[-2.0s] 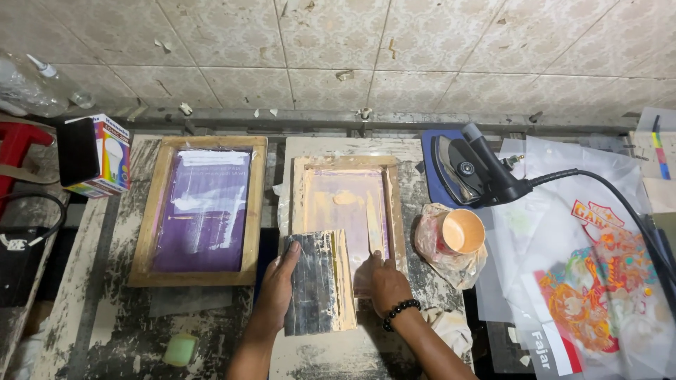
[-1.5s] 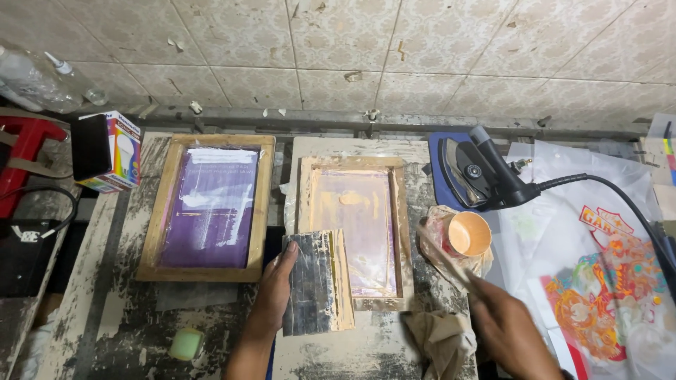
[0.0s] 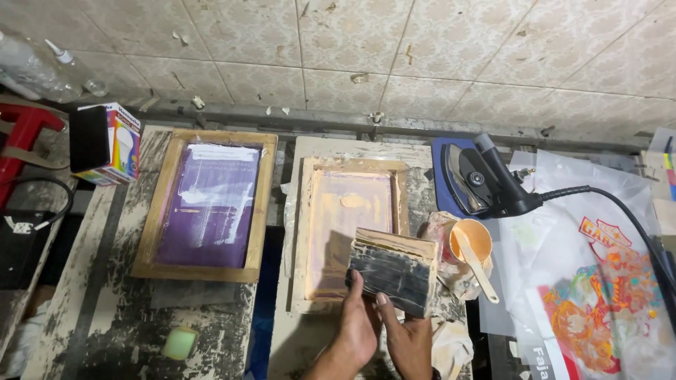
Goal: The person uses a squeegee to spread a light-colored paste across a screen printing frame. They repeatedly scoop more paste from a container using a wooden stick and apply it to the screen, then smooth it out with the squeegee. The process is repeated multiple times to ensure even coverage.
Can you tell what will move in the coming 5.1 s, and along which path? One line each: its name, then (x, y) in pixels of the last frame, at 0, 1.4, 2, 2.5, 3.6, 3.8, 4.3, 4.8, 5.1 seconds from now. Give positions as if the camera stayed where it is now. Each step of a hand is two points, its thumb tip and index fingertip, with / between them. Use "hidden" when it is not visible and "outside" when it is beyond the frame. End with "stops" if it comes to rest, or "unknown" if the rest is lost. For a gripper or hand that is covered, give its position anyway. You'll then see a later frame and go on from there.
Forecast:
dark paste-stained squeegee: (392, 271) (345, 194) (344, 242) (351, 210) (344, 212) (349, 241) (352, 225) (354, 205) (353, 242)
left hand: (357, 273)/(368, 275) (302, 257)/(298, 248) stops
right hand: (381, 298)/(377, 293) (348, 199)/(342, 191) (350, 237)/(332, 229) (354, 221)/(345, 198) (343, 229)/(336, 207) (338, 250)/(337, 231) (346, 239)/(346, 219) (358, 208)/(353, 207) (352, 242)/(355, 242)

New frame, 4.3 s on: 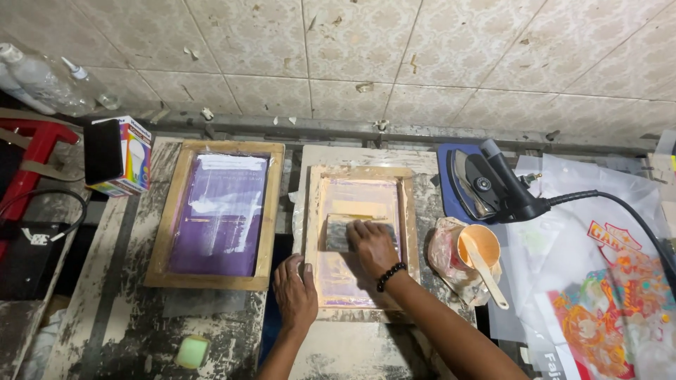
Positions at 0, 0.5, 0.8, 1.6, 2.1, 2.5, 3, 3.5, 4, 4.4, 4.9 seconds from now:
dark paste-stained squeegee: (357, 233) (359, 214) (358, 251) (354, 204) (359, 222) (359, 232) (355, 239) (355, 231) (354, 216) (358, 228) (359, 209)
right hand: (352, 247)/(351, 228) (363, 217)/(358, 216) (358, 250)/(360, 251) (351, 209)/(349, 202) (354, 228)/(351, 215) (353, 235)/(352, 226) (349, 243)/(347, 236) (350, 242)/(350, 229) (355, 218)/(350, 217) (354, 228)/(353, 223) (365, 206)/(357, 206)

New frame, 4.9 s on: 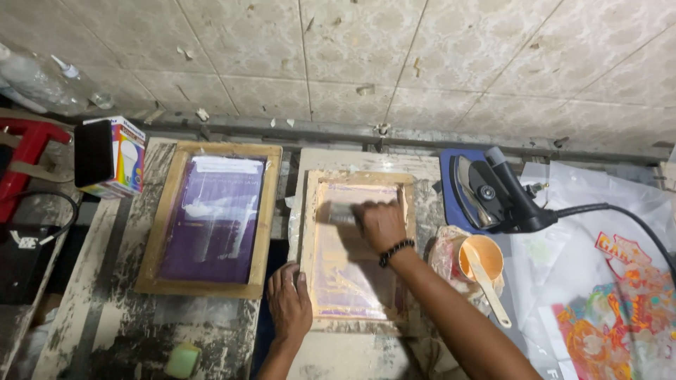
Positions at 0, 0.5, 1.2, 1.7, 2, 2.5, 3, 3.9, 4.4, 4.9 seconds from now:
dark paste-stained squeegee: (357, 214) (355, 264) (354, 208) (352, 276) (355, 224) (350, 209) (355, 254) (400, 274) stops
left hand: (300, 275)/(300, 269) (299, 276)/(298, 268) (300, 275)/(300, 269) (300, 279)/(300, 271) (300, 277)/(300, 269) (299, 276)/(300, 269) (299, 277)/(299, 270) (302, 279)/(295, 271) (310, 292)/(288, 270) (311, 300)/(296, 278)
right hand: (364, 212)/(355, 211) (347, 265)/(352, 266) (355, 207)/(348, 203) (342, 279)/(350, 275) (349, 234)/(349, 219) (347, 209)/(347, 206) (351, 252)/(352, 247) (397, 268)/(430, 254) (398, 275)/(429, 261) (408, 300)/(409, 308)

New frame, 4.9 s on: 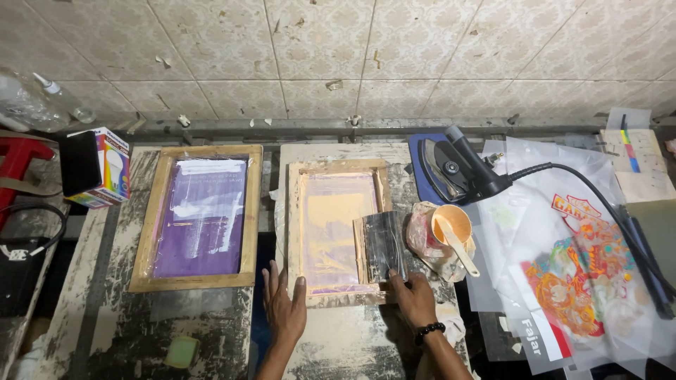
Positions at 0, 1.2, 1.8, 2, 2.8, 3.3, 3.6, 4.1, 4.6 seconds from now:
dark paste-stained squeegee: (382, 247) (383, 240) (381, 248) (381, 249) (334, 189) (340, 229) (339, 213) (339, 198) (340, 254)
left hand: (302, 280)/(287, 264) (300, 270)/(283, 261) (307, 259)/(288, 239) (315, 257)/(291, 236) (317, 256)/(293, 234) (308, 254)/(292, 234) (308, 254)/(290, 235) (312, 255)/(291, 236) (303, 255)/(290, 237)
right hand: (392, 270)/(395, 281) (399, 261)/(406, 266) (383, 248)/(406, 236) (380, 250)/(396, 252) (345, 189)/(334, 191) (342, 235)/(342, 234) (342, 210)/(337, 210) (342, 196)/(342, 203) (340, 253)/(346, 257)

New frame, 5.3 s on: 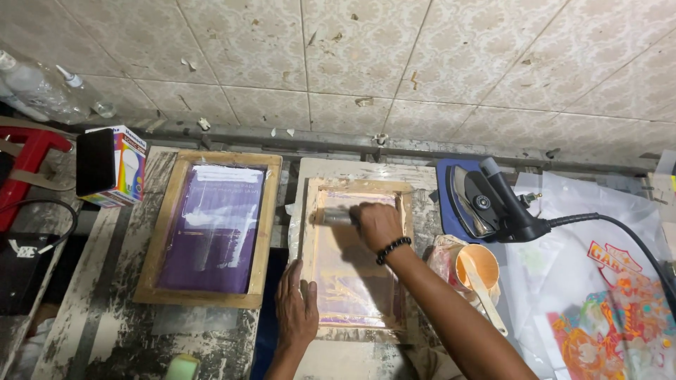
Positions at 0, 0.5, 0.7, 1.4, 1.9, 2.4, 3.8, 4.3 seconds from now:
dark paste-stained squeegee: (353, 216) (351, 273) (351, 287) (364, 275) (356, 288) (356, 227) (343, 280) (341, 274)
flat wooden stick: (483, 293) (483, 293) (483, 293) (483, 293) (483, 293) (483, 293) (479, 280) (441, 338)
left hand: (311, 283)/(301, 261) (304, 283)/(300, 261) (304, 284)/(300, 261) (307, 283)/(302, 260) (309, 282)/(303, 260) (309, 283)/(303, 260) (313, 259)/(308, 255) (320, 245)/(309, 244)
right hand: (361, 210)/(358, 218) (352, 269)/(357, 273) (351, 288)/(351, 287) (372, 283)/(366, 265) (361, 295)/(357, 281) (361, 235)/(359, 223) (496, 299)/(490, 297) (476, 364)/(455, 346)

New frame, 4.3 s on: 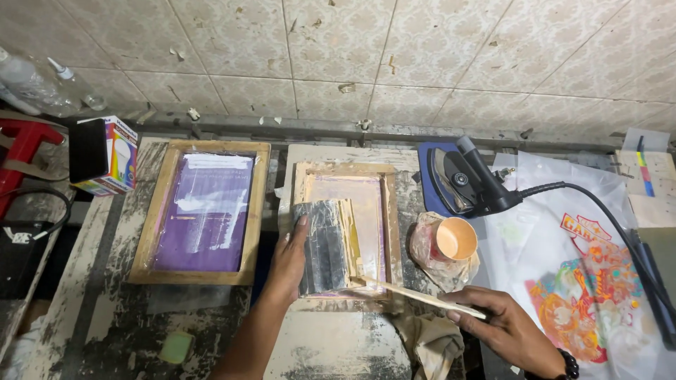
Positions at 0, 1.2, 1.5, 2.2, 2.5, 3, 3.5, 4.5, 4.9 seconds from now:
dark paste-stained squeegee: (326, 246) (322, 267) (320, 271) (301, 269) (300, 267) (299, 269) (306, 273) (305, 273) (322, 261)
flat wooden stick: (420, 297) (406, 266) (406, 247) (360, 223) (349, 226) (358, 238) (364, 223) (381, 236) (473, 254)
left hand: (304, 216)/(296, 221) (304, 232)/(308, 226) (302, 238)/(310, 232) (277, 239)/(282, 236) (274, 237)/(280, 236) (274, 239)/(278, 235) (281, 242)/(287, 238) (280, 243)/(284, 240) (312, 248)/(314, 249)
right hand: (452, 316)/(433, 303) (435, 278)/(425, 268) (432, 260)/(427, 257) (389, 242)/(374, 227) (364, 266)/(359, 240) (389, 281)/(367, 260) (390, 252)/(379, 228) (389, 273)/(385, 256) (486, 279)/(486, 266)

